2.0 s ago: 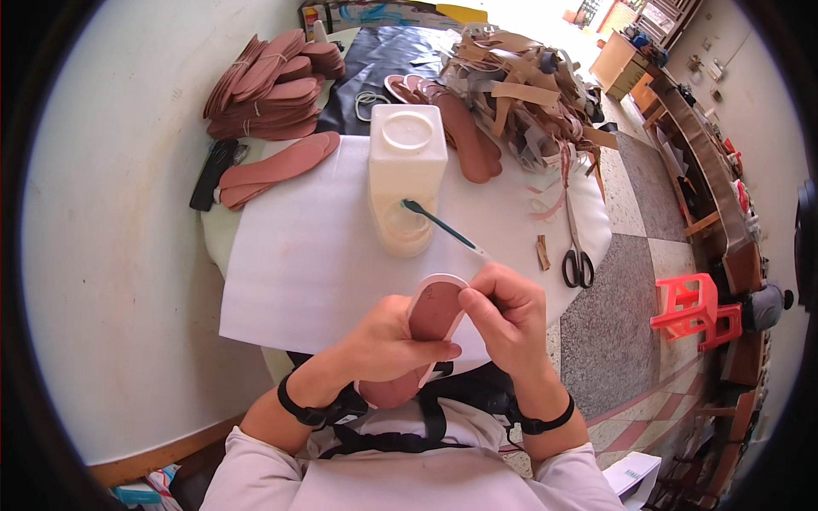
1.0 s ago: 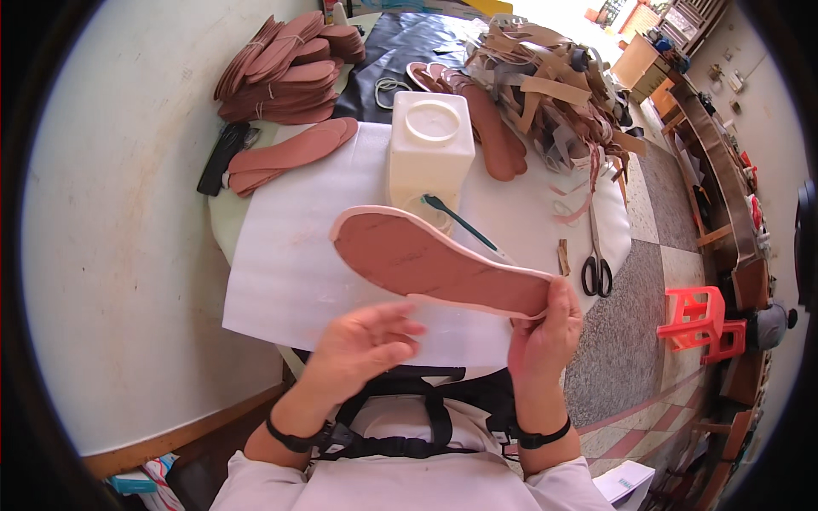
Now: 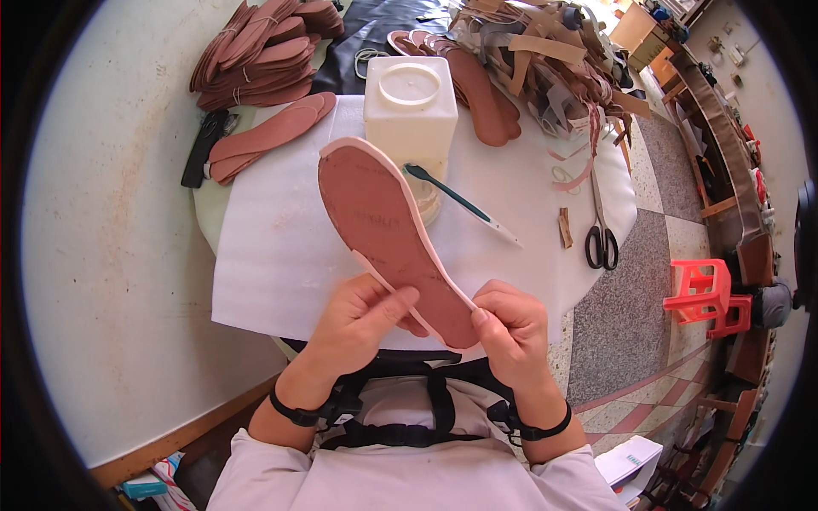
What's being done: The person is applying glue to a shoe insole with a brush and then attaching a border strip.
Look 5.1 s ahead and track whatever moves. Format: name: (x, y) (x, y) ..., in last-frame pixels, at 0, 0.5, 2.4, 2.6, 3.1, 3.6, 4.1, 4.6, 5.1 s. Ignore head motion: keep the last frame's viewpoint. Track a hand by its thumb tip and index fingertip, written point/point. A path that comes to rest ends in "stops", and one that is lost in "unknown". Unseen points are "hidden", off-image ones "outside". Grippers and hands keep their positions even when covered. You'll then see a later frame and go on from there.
reddish-brown insole with pink border: (396, 243) (381, 238) (408, 251) (405, 252) (414, 249) (427, 261) (435, 268) (439, 267) (444, 266)
left hand: (414, 298)/(430, 295) (423, 311)/(430, 304) (418, 308)/(427, 302) (419, 309)/(427, 303) (420, 304)/(427, 300) (426, 315)/(432, 310) (428, 320)/(435, 313) (427, 323)/(435, 315) (421, 317)/(433, 313)
right hand: (474, 314)/(469, 322) (458, 314)/(453, 317) (457, 304)/(455, 305) (456, 300)/(454, 301) (462, 300)/(455, 301) (461, 293)/(455, 294) (468, 274)/(461, 277) (472, 271)/(469, 278) (459, 315)/(455, 315)

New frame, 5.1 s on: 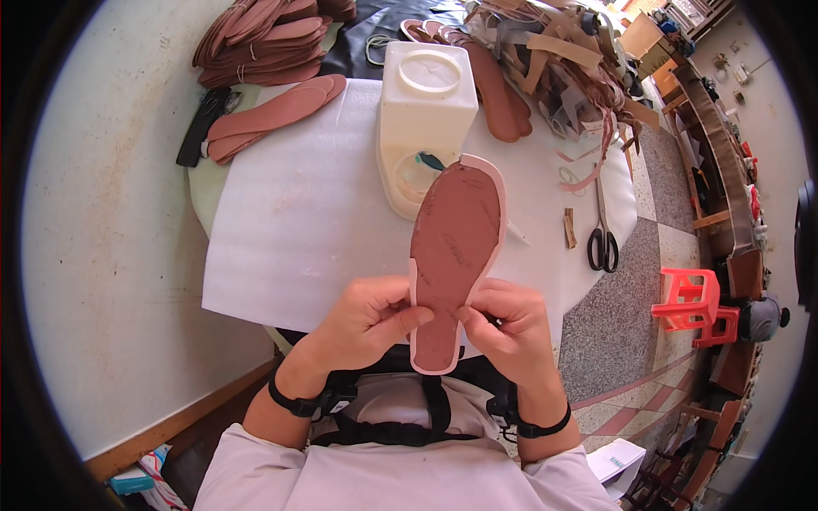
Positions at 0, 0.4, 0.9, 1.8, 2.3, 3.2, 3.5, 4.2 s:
reddish-brown insole with pink border: (451, 259) (452, 265) (435, 251) (388, 232) (364, 226) (349, 225) (348, 225) (344, 220)
left hand: (426, 311)/(438, 308) (430, 316)/(439, 313) (419, 303)/(429, 302) (387, 271)/(405, 269) (382, 268)/(401, 258) (407, 295)/(408, 273) (409, 295)/(409, 277) (432, 311)/(439, 295)
right hand: (464, 310)/(460, 310) (482, 272)/(477, 279) (455, 302)/(454, 307) (460, 315)/(457, 318) (430, 320)/(459, 255) (429, 322)/(450, 257) (456, 308)/(462, 275) (454, 302)/(451, 305)

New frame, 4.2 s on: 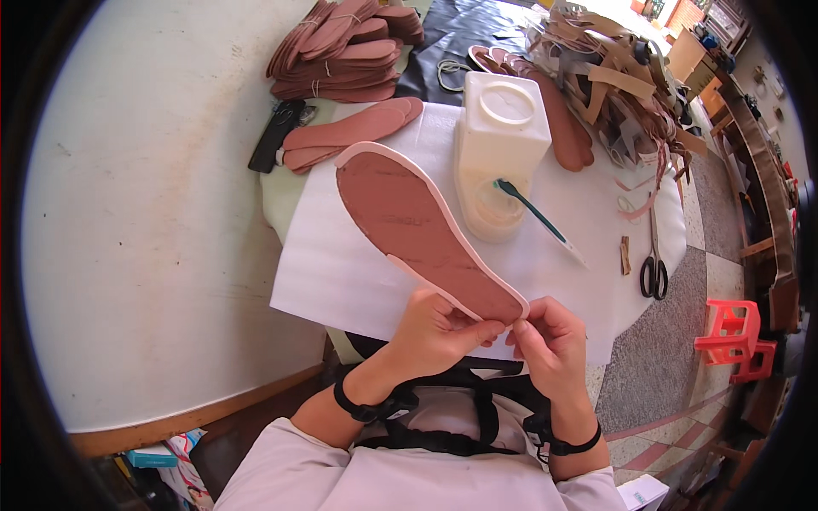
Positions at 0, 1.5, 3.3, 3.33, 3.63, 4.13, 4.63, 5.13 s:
reddish-brown insole with pink border: (422, 236) (514, 329) (502, 338) (500, 338) (499, 320) (523, 299) (543, 284) (542, 283)
left hand: (498, 326)/(506, 311) (486, 334)/(460, 342) (491, 311)/(464, 335) (488, 311)/(461, 334) (476, 297)/(457, 325) (481, 308)/(468, 327) (489, 309)/(478, 329) (493, 314)/(480, 332)
right hand: (518, 319)/(514, 322) (575, 269)/(574, 257) (572, 275)/(565, 277) (571, 275)/(564, 276) (543, 309)/(537, 314) (564, 291)/(554, 307) (556, 299)/(546, 305) (554, 299)/(543, 303)

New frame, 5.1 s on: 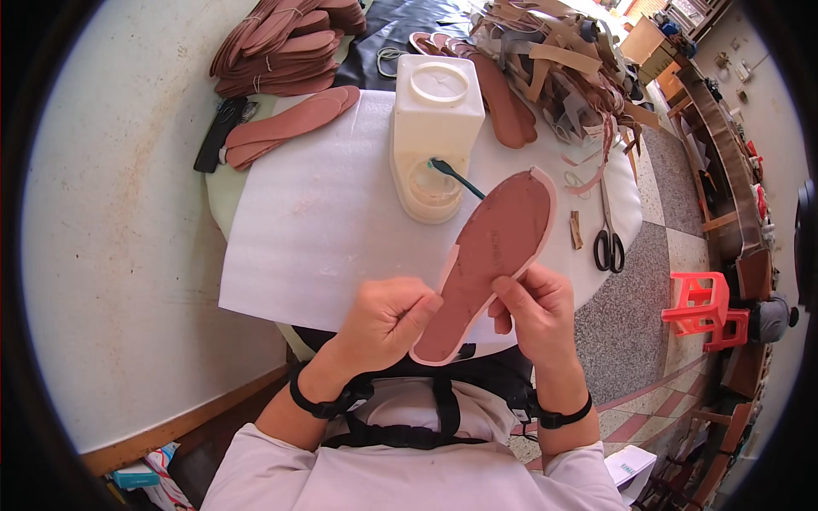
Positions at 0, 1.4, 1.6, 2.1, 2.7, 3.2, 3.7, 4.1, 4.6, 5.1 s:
reddish-brown insole with pink border: (486, 262) (463, 235) (467, 241) (466, 235) (467, 242) (450, 249) (449, 236) (460, 221) (474, 206) (421, 190)
left hand: (436, 296)/(426, 316) (443, 307)/(438, 262) (444, 308)/(441, 264) (447, 306)/(442, 256) (452, 306)/(451, 267) (418, 275)/(424, 281) (428, 288)/(430, 292) (435, 310)/(432, 316) (435, 310)/(432, 318) (423, 292)/(426, 289)
right hand: (500, 277)/(490, 282) (448, 299)/(445, 303) (450, 300)/(447, 305) (458, 281)/(458, 292) (477, 266)/(473, 285) (467, 274)/(464, 287) (475, 260)/(466, 277) (485, 252)/(472, 268) (497, 238)/(481, 254) (459, 265)/(457, 272)

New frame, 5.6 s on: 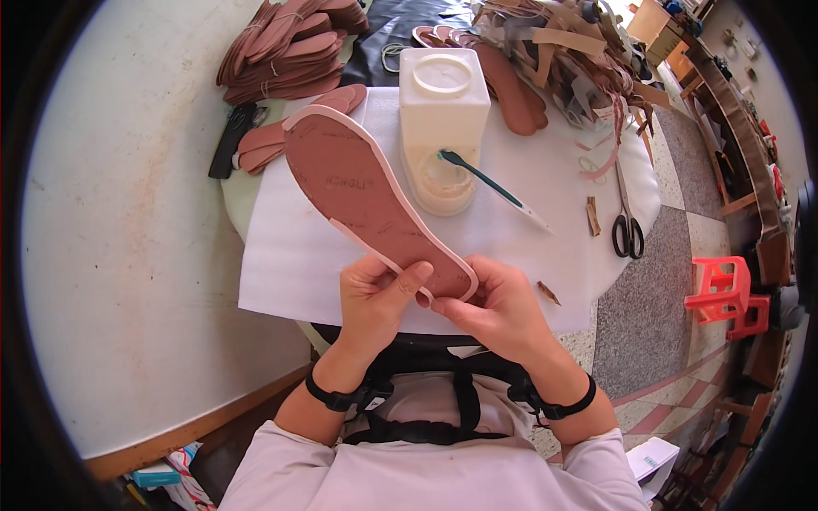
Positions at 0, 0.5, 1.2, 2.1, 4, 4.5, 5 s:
reddish-brown insole with pink border: (369, 207) (362, 209) (361, 213) (490, 249) (457, 280) (461, 288) (440, 268)
left hand: (421, 264)/(423, 251) (420, 265)/(423, 254) (437, 279)/(435, 261) (461, 323)/(468, 318) (451, 312)/(462, 319) (452, 319)/(459, 330) (441, 299)/(458, 288)
right hand: (436, 299)/(436, 290) (439, 298)/(430, 292) (474, 273)/(473, 272) (532, 235)/(521, 235) (503, 230)/(493, 226) (519, 240)/(507, 254) (613, 206)/(592, 208)

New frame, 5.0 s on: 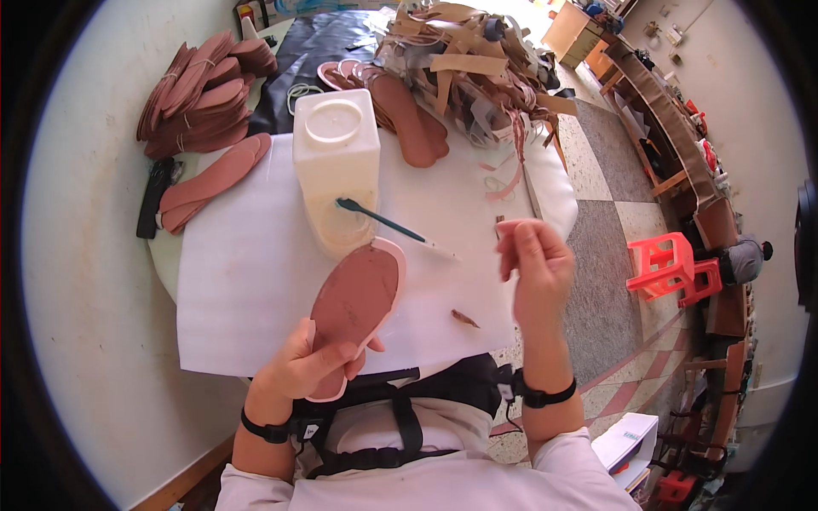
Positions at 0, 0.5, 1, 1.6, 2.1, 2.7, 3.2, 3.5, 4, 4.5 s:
reddish-brown insole with pink border: (350, 313) (357, 312) (365, 311) (331, 305) (349, 328) (344, 316) (341, 317) (337, 319) (318, 326) (316, 324)
short brown border strip: (500, 224) (500, 224) (500, 227) (502, 225) (492, 247) (473, 268) (423, 271) (370, 290) (341, 310) (332, 310)
left hand: (355, 343)/(371, 329) (360, 345)/(374, 327) (365, 337)/(379, 348) (324, 328)/(345, 332) (327, 346)/(326, 336) (343, 324)/(343, 300) (336, 311)/(335, 295) (338, 313)/(336, 296) (342, 314)/(338, 290) (336, 310)/(338, 297)
right hand: (516, 226)/(495, 230) (521, 249)/(527, 238) (512, 234)/(514, 231) (509, 231)/(502, 226) (511, 251)/(501, 247) (499, 251)/(489, 241) (438, 263)/(426, 246) (391, 270)/(384, 269) (362, 292)/(361, 289) (356, 298)/(354, 293)

